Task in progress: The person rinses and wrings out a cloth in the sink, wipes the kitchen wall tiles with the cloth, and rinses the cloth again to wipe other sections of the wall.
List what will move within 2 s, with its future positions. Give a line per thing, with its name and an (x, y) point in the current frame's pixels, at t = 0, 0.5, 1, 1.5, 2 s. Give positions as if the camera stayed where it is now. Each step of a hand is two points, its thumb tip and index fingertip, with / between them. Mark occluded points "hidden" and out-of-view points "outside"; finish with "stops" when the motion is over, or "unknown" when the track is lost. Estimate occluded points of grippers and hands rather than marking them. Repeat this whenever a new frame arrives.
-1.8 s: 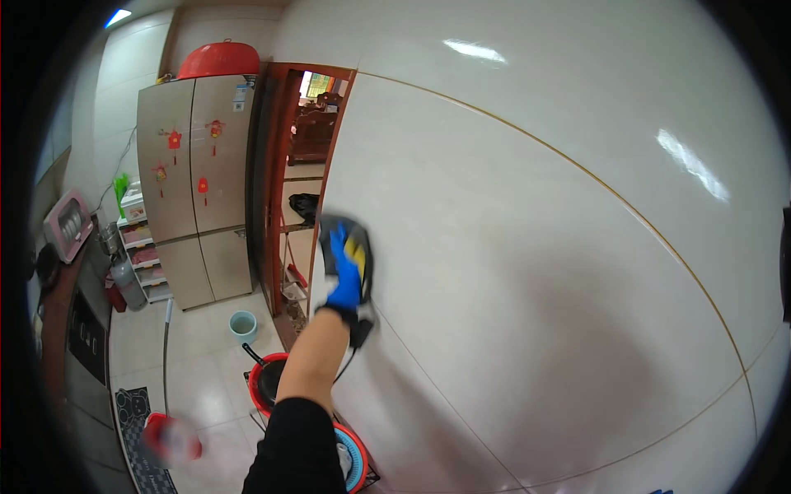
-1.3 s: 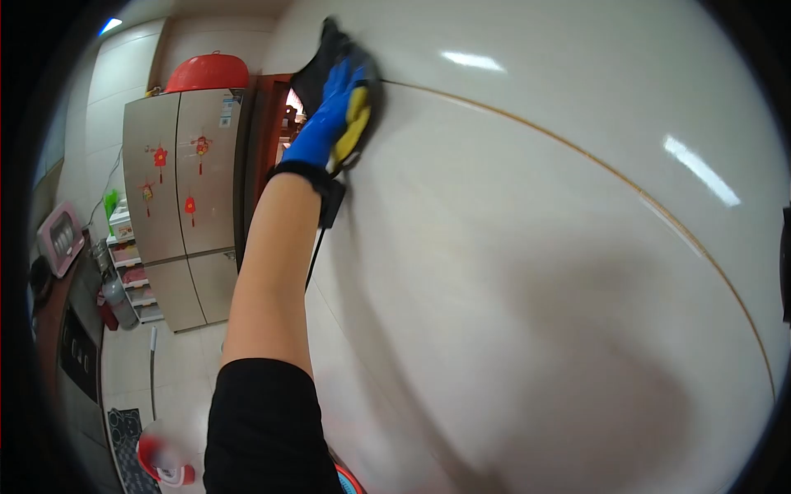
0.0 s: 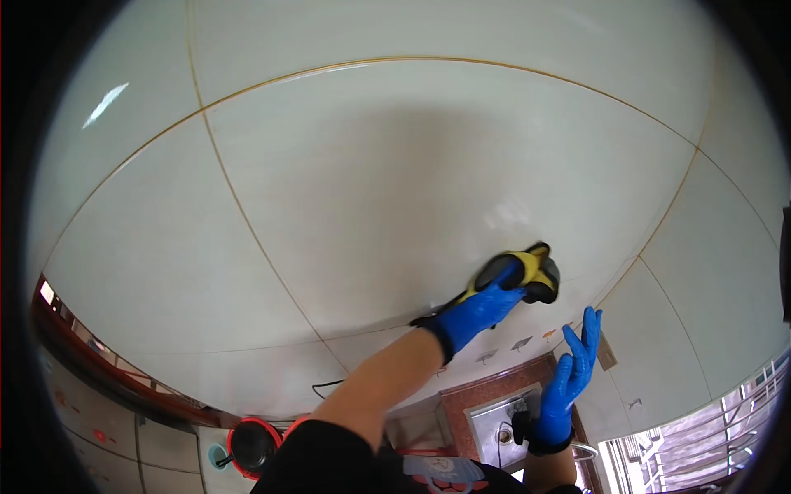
grey and yellow cleaning cloth: (519, 274) (586, 336) (538, 391) (574, 370) (511, 398)
left hand: (523, 282)/(525, 266) (570, 317)/(579, 320) (504, 354)/(533, 368) (521, 361)/(537, 358) (490, 355)/(507, 348)
right hand: (566, 351)/(562, 327) (598, 415)/(599, 400) (568, 385)/(563, 378) (618, 349)/(598, 337) (562, 385)/(567, 360)

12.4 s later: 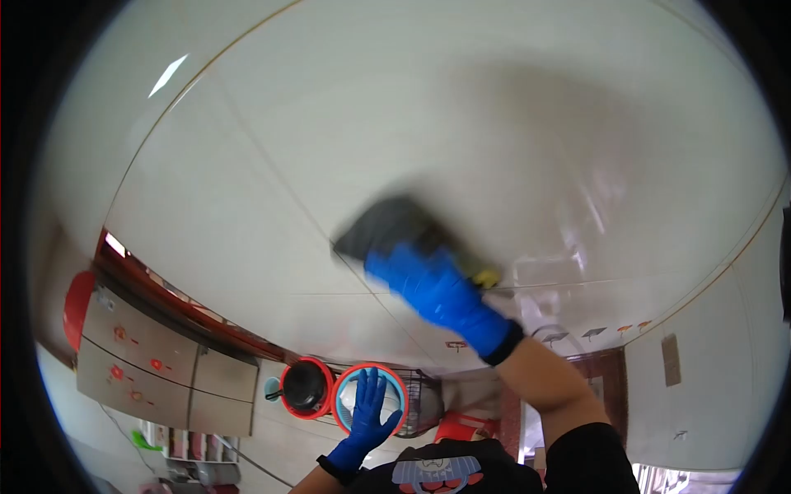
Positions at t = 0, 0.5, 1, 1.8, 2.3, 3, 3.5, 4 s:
grey and yellow cleaning cloth: (405, 237) (283, 117) (233, 255) (154, 255) (245, 321) (327, 336) (316, 287) (539, 331)
left hand: (397, 413)/(380, 378) (337, 455)/(327, 449) outside (387, 488)/(394, 486) (397, 474)/(403, 472) outside outside outside
right hand: (424, 259)/(416, 240) (294, 177)/(266, 141) (250, 273)/(231, 270) (161, 268)/(149, 267) (247, 327)/(239, 325) (341, 345)/(334, 348) (329, 299)/(316, 295) (532, 339)/(537, 332)

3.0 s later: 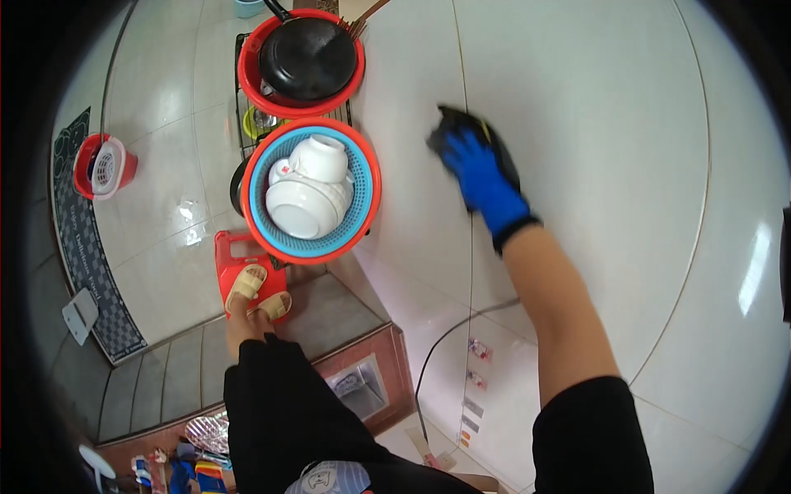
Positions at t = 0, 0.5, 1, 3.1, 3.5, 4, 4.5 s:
grey and yellow cleaning cloth: (472, 148) (669, 375) (505, 423) (495, 445) (452, 440) (455, 484) (375, 457)
left hand: (201, 411)/(202, 405) (160, 406)/(162, 398) (135, 374)/(137, 363) (649, 441)/(669, 446) (647, 442)/(669, 447) (650, 450)/(671, 456) unknown
right hand: (458, 176)/(446, 156) (652, 376)/(661, 356) (503, 425)/(499, 417) (501, 440)/(502, 442) (459, 435)/(460, 436) (458, 480)/(460, 480) unknown

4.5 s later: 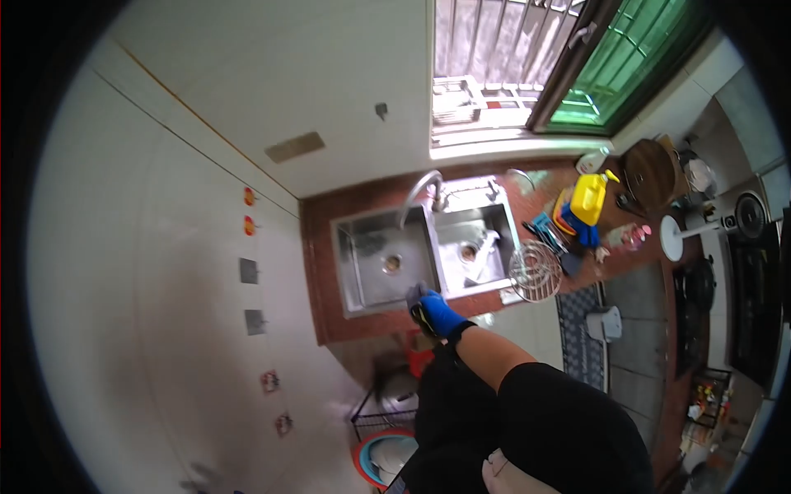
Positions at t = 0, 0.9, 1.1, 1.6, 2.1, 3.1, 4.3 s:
grey and yellow cleaning cloth: (396, 327) (457, 297) (457, 304) (462, 311) (462, 315) (462, 322) (333, 318)
red plastic stool: (420, 352) (420, 352) (420, 352) (420, 352) (438, 344) (502, 415) hidden

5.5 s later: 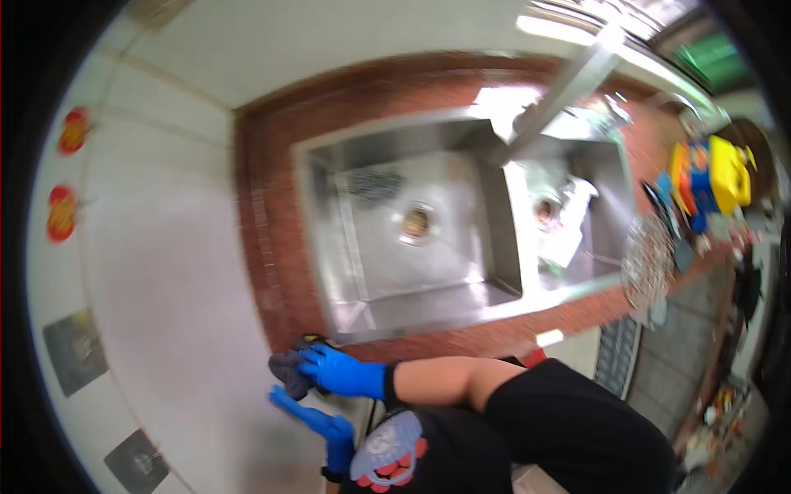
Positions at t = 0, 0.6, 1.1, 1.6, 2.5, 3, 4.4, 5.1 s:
grey and yellow cleaning cloth: (298, 368) (568, 278) (497, 25) (274, 98) (462, 45) hidden (163, 50) (485, 63)
left hand: (326, 397)/(274, 389) (451, 312)/(455, 293) (478, 50)/(476, 30) (274, 88)/(268, 84) (466, 67)/(474, 53) unknown
right hand: (325, 385)/(312, 379) (569, 307)/(569, 284) (558, 307)/(560, 285) stops

